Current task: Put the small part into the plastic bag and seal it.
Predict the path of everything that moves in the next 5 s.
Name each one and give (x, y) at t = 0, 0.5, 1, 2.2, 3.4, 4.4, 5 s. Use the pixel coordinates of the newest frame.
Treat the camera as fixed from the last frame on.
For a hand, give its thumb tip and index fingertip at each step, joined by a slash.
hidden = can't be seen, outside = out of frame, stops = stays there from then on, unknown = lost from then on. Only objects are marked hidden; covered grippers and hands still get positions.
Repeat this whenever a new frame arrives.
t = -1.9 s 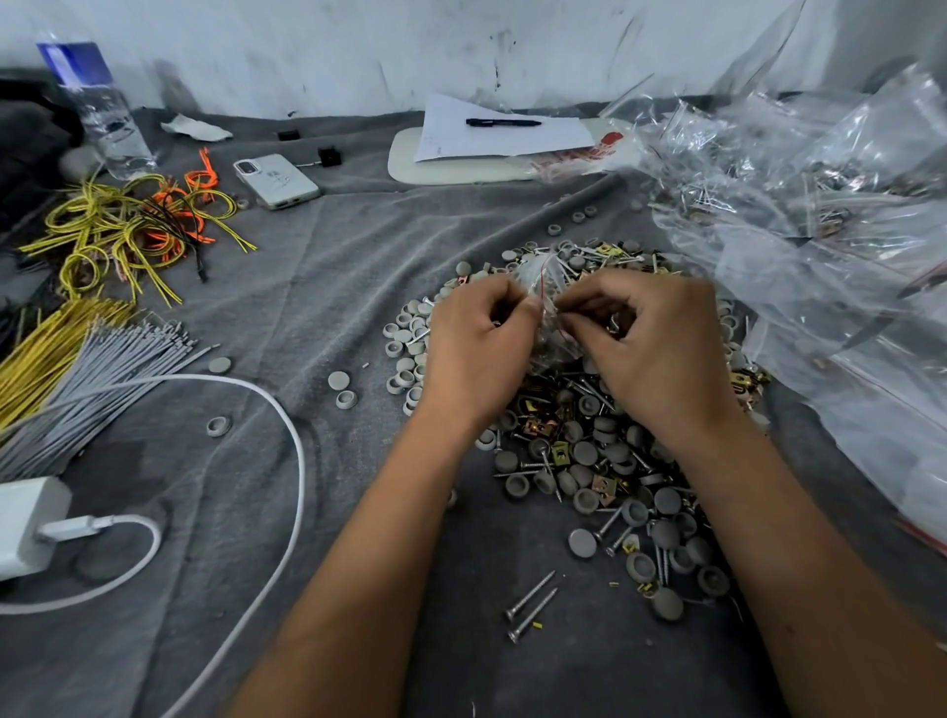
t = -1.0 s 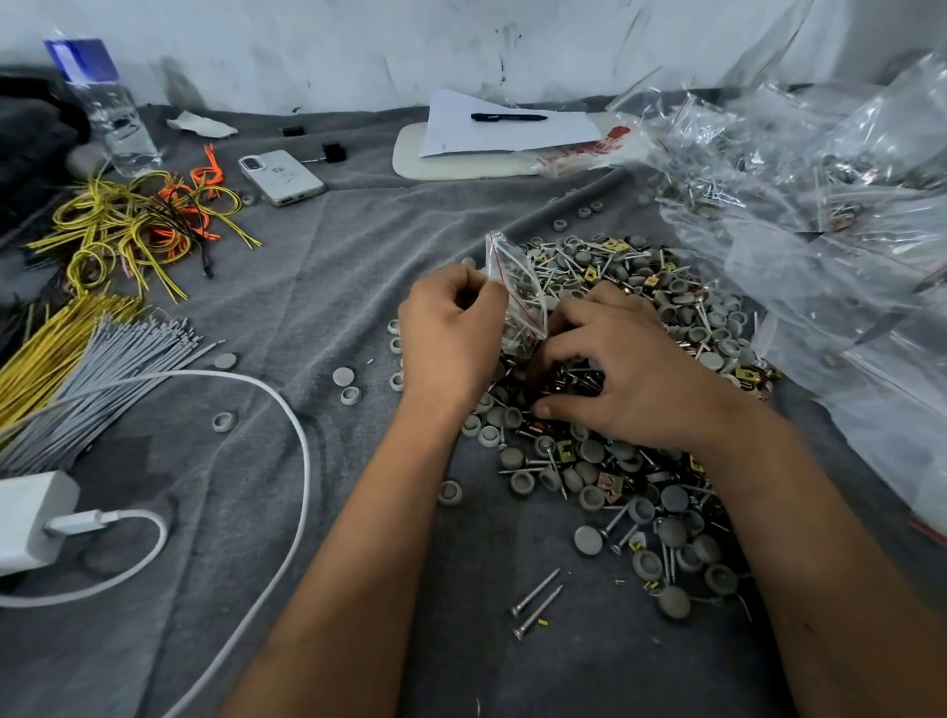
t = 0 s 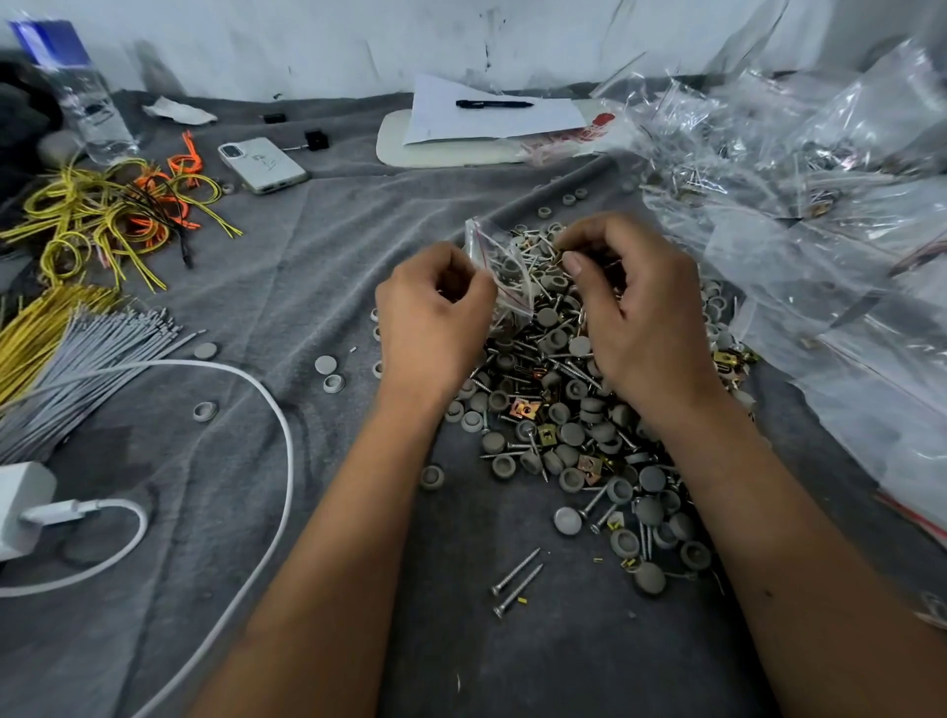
small clear zip bag with red strip: (502, 275) (508, 278) (507, 277) (484, 269) (492, 270) (481, 275) (489, 279)
left hand: (478, 275)/(481, 291) (488, 280)/(491, 288) (485, 280)/(490, 286) (463, 270)/(467, 276) (470, 271)/(474, 274) (459, 276)/(447, 239) (466, 277)/(456, 247)
right hand: (576, 255)/(562, 242) (553, 282)/(548, 274) (559, 297)/(539, 271) (500, 417)/(517, 396) (537, 334)/(532, 308) (525, 418)/(520, 390) (530, 394)/(533, 392)

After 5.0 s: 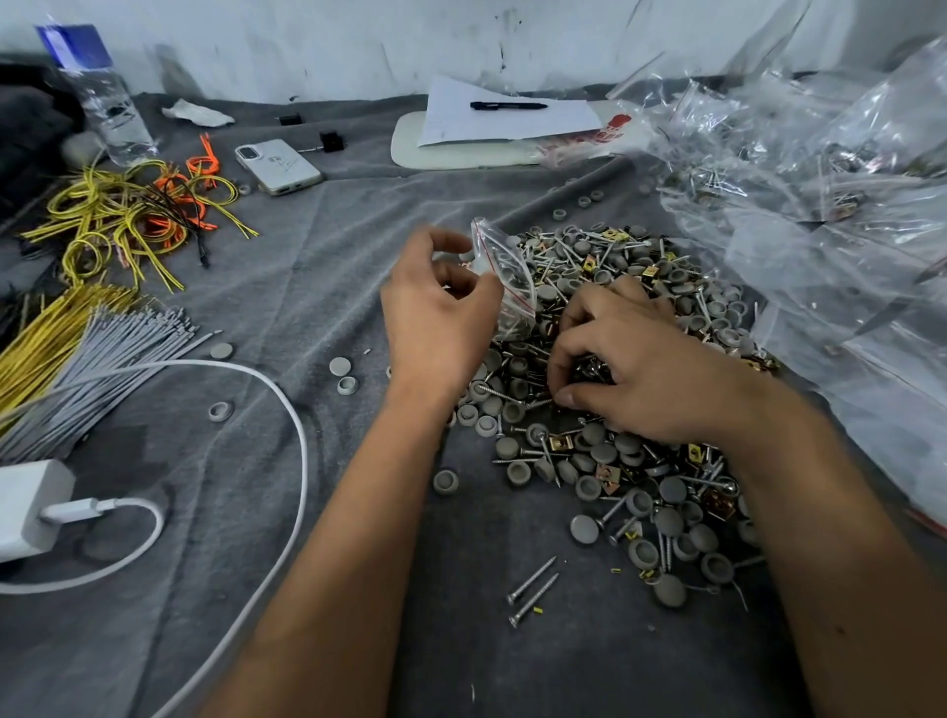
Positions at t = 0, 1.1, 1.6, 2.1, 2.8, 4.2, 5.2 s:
small clear zip bag with red strip: (505, 281) (538, 287) (547, 282) (442, 245) (380, 278) (537, 303) (502, 280)
left hand: (482, 279)/(472, 248) (529, 277)/(527, 274) (522, 284)/(531, 275) (428, 233)/(415, 236) (327, 253)/(319, 272) (521, 265)/(524, 284) (476, 258)/(482, 273)
right hand: (546, 398)/(549, 396) (562, 288)/(554, 264) (569, 276)/(552, 256) (580, 282)/(583, 287) (585, 312)/(594, 315) (552, 307)/(545, 283) (550, 287)/(537, 277)

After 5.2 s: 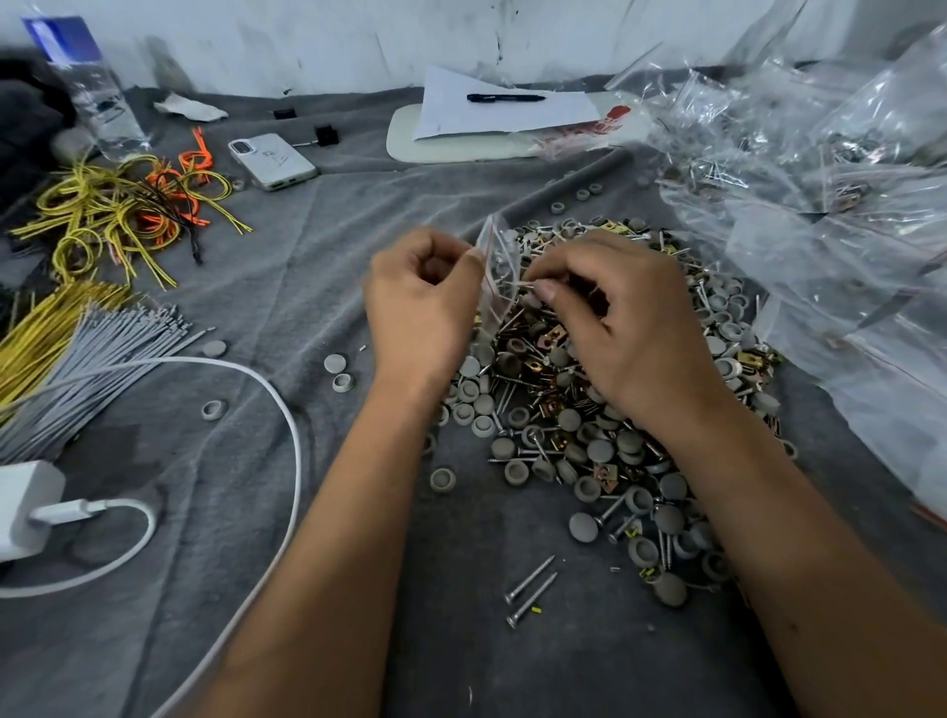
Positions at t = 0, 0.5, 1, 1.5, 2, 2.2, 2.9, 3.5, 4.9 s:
small clear zip bag with red strip: (499, 274) (530, 297) (531, 285) (479, 258) (484, 260) (484, 264) (527, 289) (536, 289) (484, 261)
left hand: (472, 252)/(478, 267) (513, 271)/(519, 283) (506, 260)/(511, 274) (451, 240)/(455, 254) (457, 241)/(465, 255) (457, 241)/(463, 253) (506, 268)/(510, 281) (512, 264)/(518, 275) (452, 241)/(459, 253)
right hand: (547, 281)/(534, 271) (540, 292)/(542, 275) (533, 289)/(538, 272) (504, 402)/(488, 383) (500, 401)/(509, 366) (496, 361)/(513, 348) (549, 276)/(553, 263) (538, 276)/(554, 270) (506, 344)/(506, 338)

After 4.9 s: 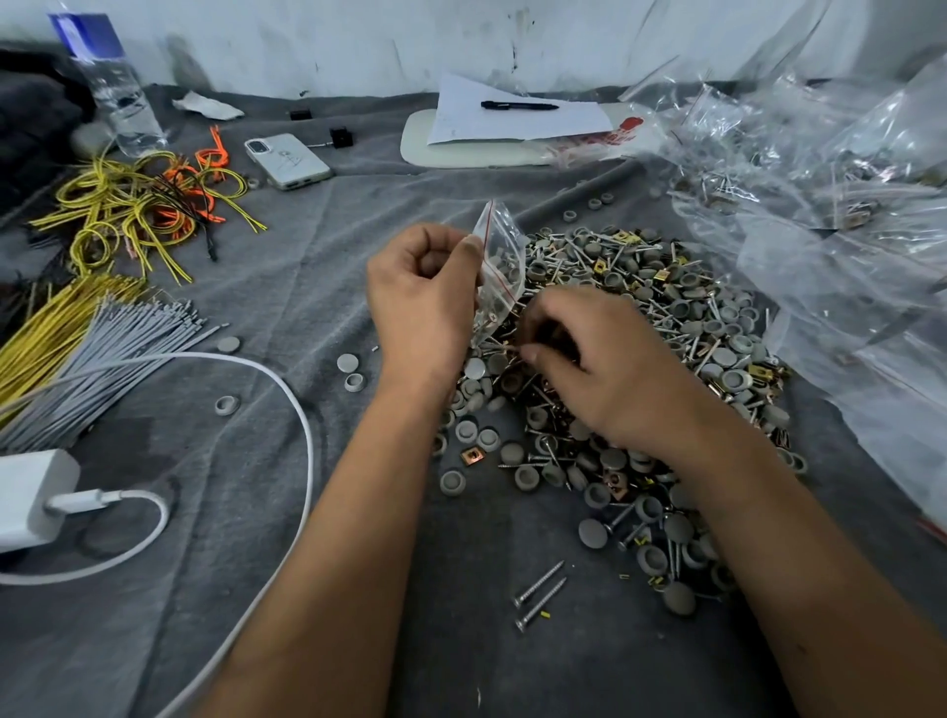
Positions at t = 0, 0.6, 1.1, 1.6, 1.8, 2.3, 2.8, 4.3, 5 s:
small clear zip bag with red strip: (500, 266) (543, 292) (538, 287) (487, 256) (499, 261) (515, 280) (544, 298) (545, 259) (555, 326)
left hand: (469, 246)/(476, 258) (519, 270)/(522, 284) (514, 260)/(519, 276) (456, 240)/(461, 252) (469, 242)/(477, 258) (487, 258)/(494, 270) (525, 274)/(525, 286) (528, 240)/(513, 178) (511, 260)/(508, 281)
right hand: (520, 349)/(520, 344) (590, 249)/(593, 243) (557, 276)/(567, 268) (523, 373)/(525, 350) (519, 390)/(524, 363) (534, 320)/(537, 322) (556, 299)/(561, 288) (580, 285)/(601, 249) (605, 259)/(635, 233)

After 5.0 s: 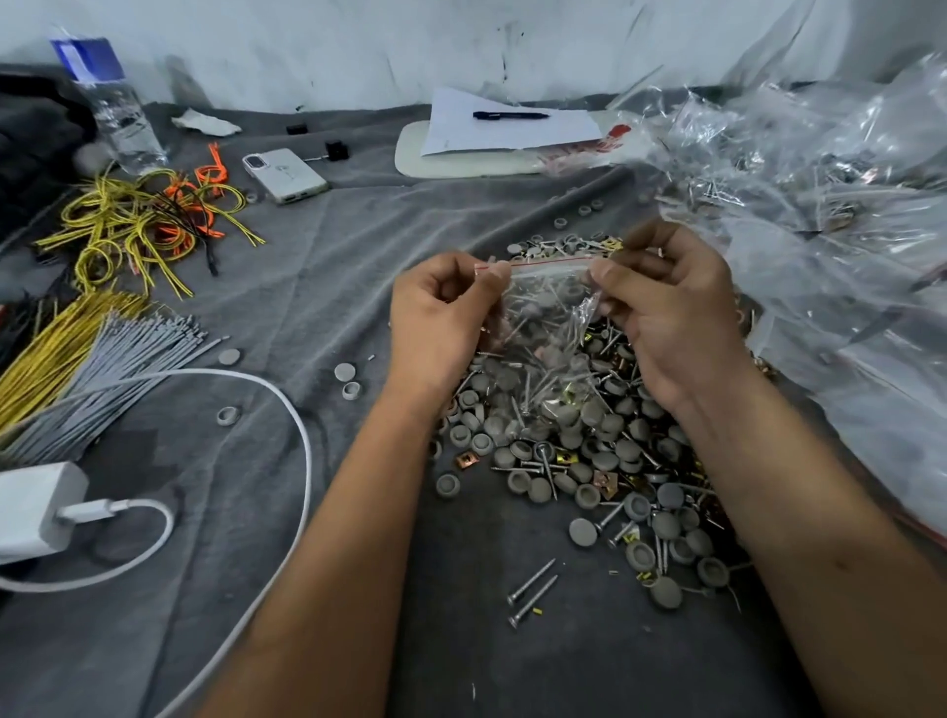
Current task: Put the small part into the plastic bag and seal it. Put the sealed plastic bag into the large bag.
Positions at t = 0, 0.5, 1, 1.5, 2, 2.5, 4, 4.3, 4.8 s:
small clear zip bag with red strip: (545, 333) (544, 325) (543, 325) (545, 329) (548, 327) (554, 330) (559, 295) (532, 218) (720, 177)
left hand: (500, 270)/(498, 290) (504, 269)/(492, 290) (525, 281)/(523, 288) (542, 283)/(544, 286) (528, 284)/(525, 289) (523, 280)/(522, 287) (578, 360)/(568, 329) (591, 251)/(563, 234) (736, 208)/(712, 182)
right hand: (590, 267)/(618, 242) (587, 260)/(611, 231) (566, 264)/(588, 230) (554, 273)/(580, 236) (568, 265)/(592, 239) (565, 266)/(598, 241) (632, 230)/(641, 210) (620, 237)/(614, 250) (777, 188)/(788, 186)

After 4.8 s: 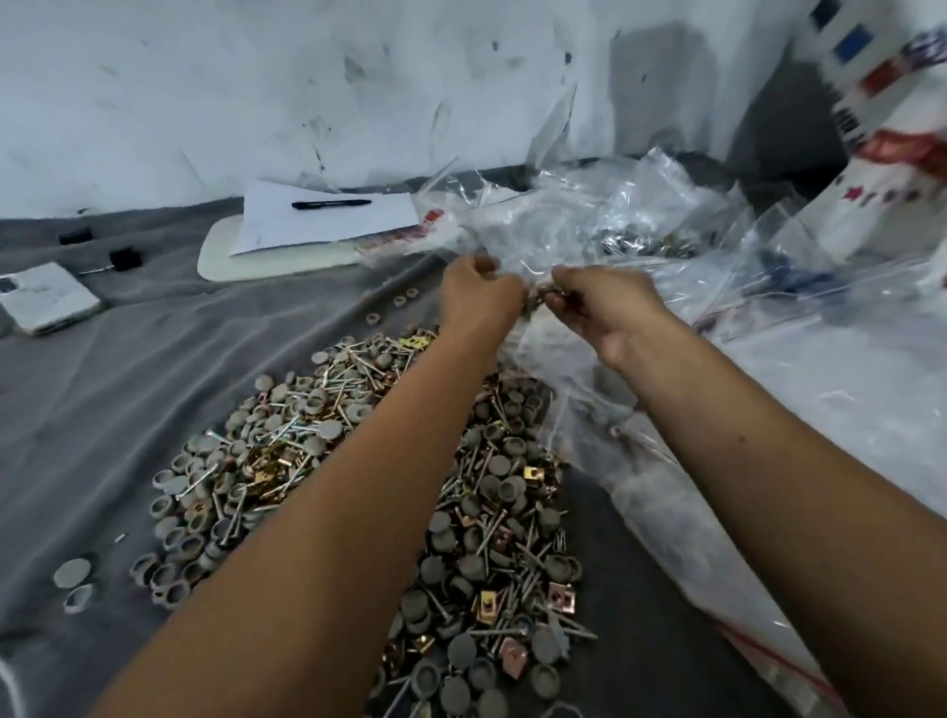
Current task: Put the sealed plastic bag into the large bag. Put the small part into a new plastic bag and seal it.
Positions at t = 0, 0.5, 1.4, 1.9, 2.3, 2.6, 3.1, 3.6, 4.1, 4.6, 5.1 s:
small clear zip bag: hidden (563, 322) (573, 298) (170, 346) (182, 478) (218, 510) (216, 487) (224, 492) (233, 465) outside (146, 452)
left hand: (519, 296)/(497, 272) (524, 333)/(519, 319) (540, 293)/(537, 288) (106, 285)/(83, 295) (191, 527)/(166, 498) (226, 452)/(218, 484) (181, 442)/(184, 464) (181, 440)/(185, 459) (218, 476)/(200, 484) (4, 470)/(5, 455) (168, 489)/(188, 486)
right hand: (546, 277)/(553, 276) (591, 298)/(592, 288) (606, 252)/(594, 256) (385, 355)/(370, 351) (191, 458)/(184, 486) (216, 494)/(216, 517) (253, 445)/(247, 468) (251, 460)/(250, 479) (277, 452)/(275, 440) (162, 655)/(165, 592) (232, 572)/(213, 574)

